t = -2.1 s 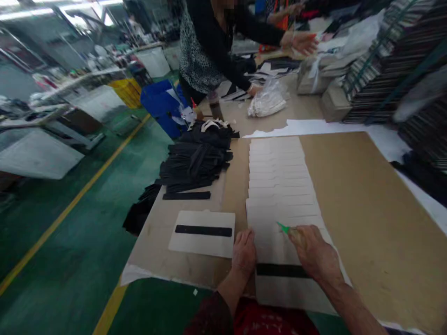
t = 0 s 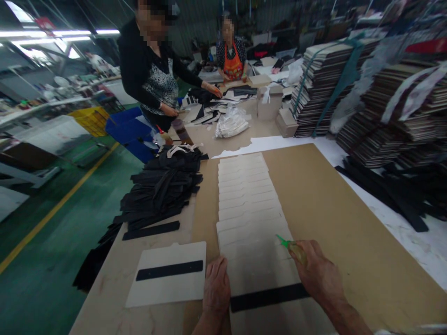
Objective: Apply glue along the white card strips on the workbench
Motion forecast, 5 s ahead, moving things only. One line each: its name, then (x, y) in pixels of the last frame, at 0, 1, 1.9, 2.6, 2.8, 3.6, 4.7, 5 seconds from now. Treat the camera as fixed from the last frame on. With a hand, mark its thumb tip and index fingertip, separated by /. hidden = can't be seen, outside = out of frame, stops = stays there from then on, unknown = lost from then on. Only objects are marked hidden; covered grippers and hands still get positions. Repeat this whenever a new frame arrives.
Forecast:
glue bottle with green nozzle: (294, 249) (297, 233) (274, 236) (255, 240) (252, 240) (240, 244) (232, 232) (232, 231)
left hand: (222, 271)/(228, 260) (221, 274)/(228, 260) (224, 272)/(229, 259) (227, 274)/(231, 260) (228, 275)/(231, 260) (229, 276)/(232, 261) (221, 254)/(225, 244) (220, 253)/(226, 245)
right hand: (296, 250)/(297, 246) (296, 234)/(298, 230) (275, 235)/(277, 232) (255, 240)/(259, 236) (247, 241)/(251, 236) (237, 245)/(244, 238) (233, 231)/(234, 228) (233, 232)/(235, 228)

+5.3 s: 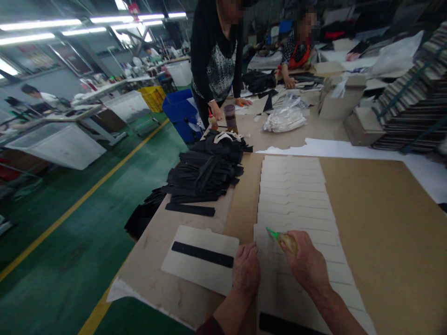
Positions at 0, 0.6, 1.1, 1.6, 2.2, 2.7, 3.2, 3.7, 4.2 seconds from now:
glue bottle with green nozzle: (286, 241) (298, 244) (303, 245) (307, 246) (329, 252) (345, 255) (351, 257) (349, 256) (353, 253)
right hand: (285, 241)/(286, 237) (295, 244)/(297, 241) (301, 245)/(302, 241) (308, 246)/(309, 242) (325, 250)/(329, 248) (341, 253)/(346, 251) (347, 256)/(352, 254) (348, 256)/(351, 253) (349, 249)/(355, 249)

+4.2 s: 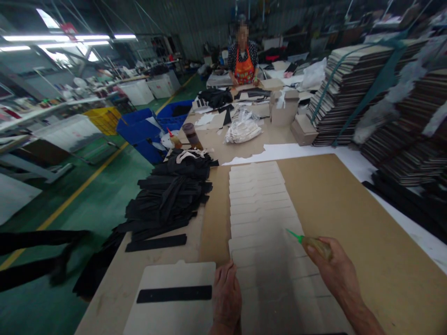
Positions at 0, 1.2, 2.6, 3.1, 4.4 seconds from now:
glue bottle with green nozzle: (314, 246) (284, 236) (247, 240) (260, 239) (313, 220)
right hand: (309, 244)/(316, 241) (285, 236)/(288, 233) (246, 238)/(249, 234) (259, 238)/(263, 234) (312, 219)/(316, 215)

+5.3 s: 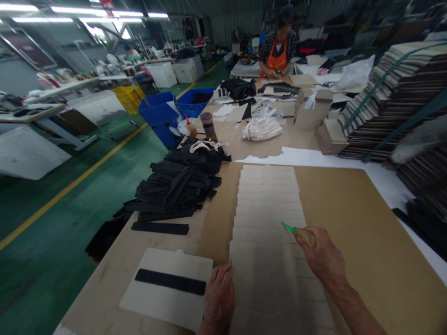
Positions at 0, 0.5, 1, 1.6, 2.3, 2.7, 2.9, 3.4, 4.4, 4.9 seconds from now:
glue bottle with green nozzle: (302, 235) (295, 233) (281, 230) (260, 228) (256, 229) (269, 226) (265, 219) (253, 216) (265, 220) (262, 219)
left hand: (227, 279)/(236, 269) (228, 281)/(236, 269) (229, 280)/(237, 269) (229, 282)/(237, 272) (227, 248)/(233, 245) (235, 212)/(235, 213) (239, 214)/(236, 213) (237, 215)/(236, 217) stops
right hand: (303, 235)/(307, 232) (291, 232)/(295, 228) (278, 229)/(282, 224) (257, 227)/(259, 223) (255, 229)/(256, 224) (265, 226)/(269, 221) (262, 219)/(267, 215) (252, 216)/(253, 213) (263, 219)/(265, 215) (264, 220)/(265, 216)

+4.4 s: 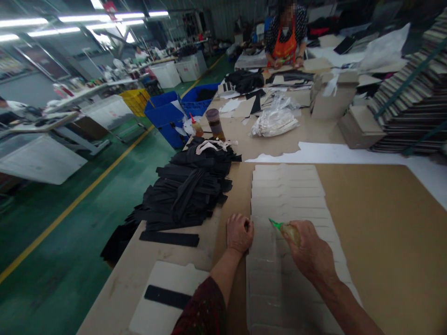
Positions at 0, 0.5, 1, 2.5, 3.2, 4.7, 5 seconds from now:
glue bottle with green nozzle: (288, 232) (283, 231) (304, 233) (337, 240) (340, 241) (316, 223) (311, 223)
right hand: (285, 231)/(287, 226) (287, 233)/(286, 228) (304, 233)/(306, 229) (336, 241)/(340, 236) (338, 240)/(342, 236) (313, 223)/(317, 220) (305, 222)/(310, 219)

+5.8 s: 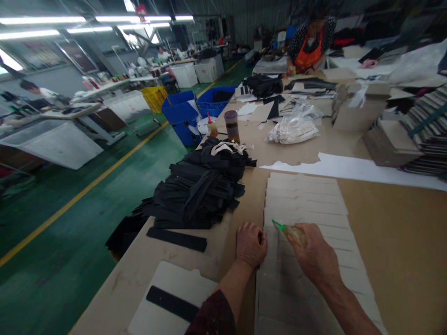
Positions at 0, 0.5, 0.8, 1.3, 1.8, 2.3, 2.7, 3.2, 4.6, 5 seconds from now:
glue bottle with green nozzle: (293, 234) (289, 231) (287, 220) (285, 221) (299, 223) (307, 223) (323, 228) (311, 225) (366, 234) (370, 236)
left hand: (262, 234)/(263, 236) (263, 234)/(262, 236) (257, 220)/(260, 224) (264, 216)/(263, 217) stops
right hand: (294, 234)/(296, 229) (286, 231)/(290, 226) (287, 220)/(291, 216) (288, 223)/(289, 218) (297, 223)/(298, 219) (304, 223)/(307, 219) (320, 226)/(323, 224) (315, 226)/(318, 222) (362, 233)/(367, 231) (364, 234)/(369, 233)

